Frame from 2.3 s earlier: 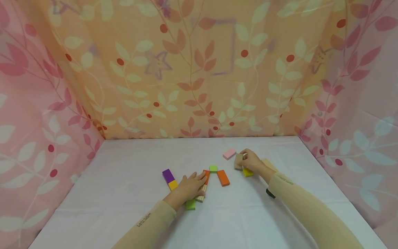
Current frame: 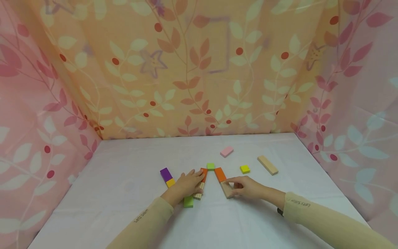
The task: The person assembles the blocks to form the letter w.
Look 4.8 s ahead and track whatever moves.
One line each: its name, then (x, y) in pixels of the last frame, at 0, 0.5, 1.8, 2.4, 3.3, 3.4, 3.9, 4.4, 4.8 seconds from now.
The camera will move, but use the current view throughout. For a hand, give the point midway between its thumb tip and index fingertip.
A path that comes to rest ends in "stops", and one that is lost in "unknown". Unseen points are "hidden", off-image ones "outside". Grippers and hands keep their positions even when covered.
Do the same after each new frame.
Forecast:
yellow square block: (245, 169) (245, 169) (243, 190) (240, 198) stops
left hand: (203, 184) (206, 184) (225, 181) (225, 182) unknown
right hand: (228, 188) (247, 168) (246, 194) (242, 201) (244, 186) (247, 181) (267, 167) (270, 169) (271, 169)

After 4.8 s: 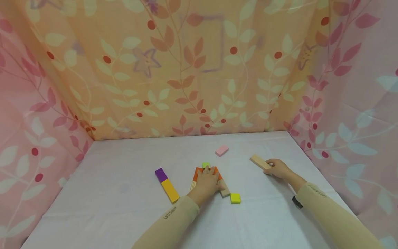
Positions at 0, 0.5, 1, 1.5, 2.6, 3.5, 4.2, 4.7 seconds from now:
long pale wooden block: (261, 163) (262, 161) (259, 168) (251, 177) (245, 184) stops
pink block: (222, 150) (222, 150) (222, 150) (222, 150) (222, 150) (222, 150) (223, 156) (242, 155)
right hand: (266, 168) (268, 160) (263, 162) (254, 170) (246, 180) (228, 150) (229, 156) (244, 151)

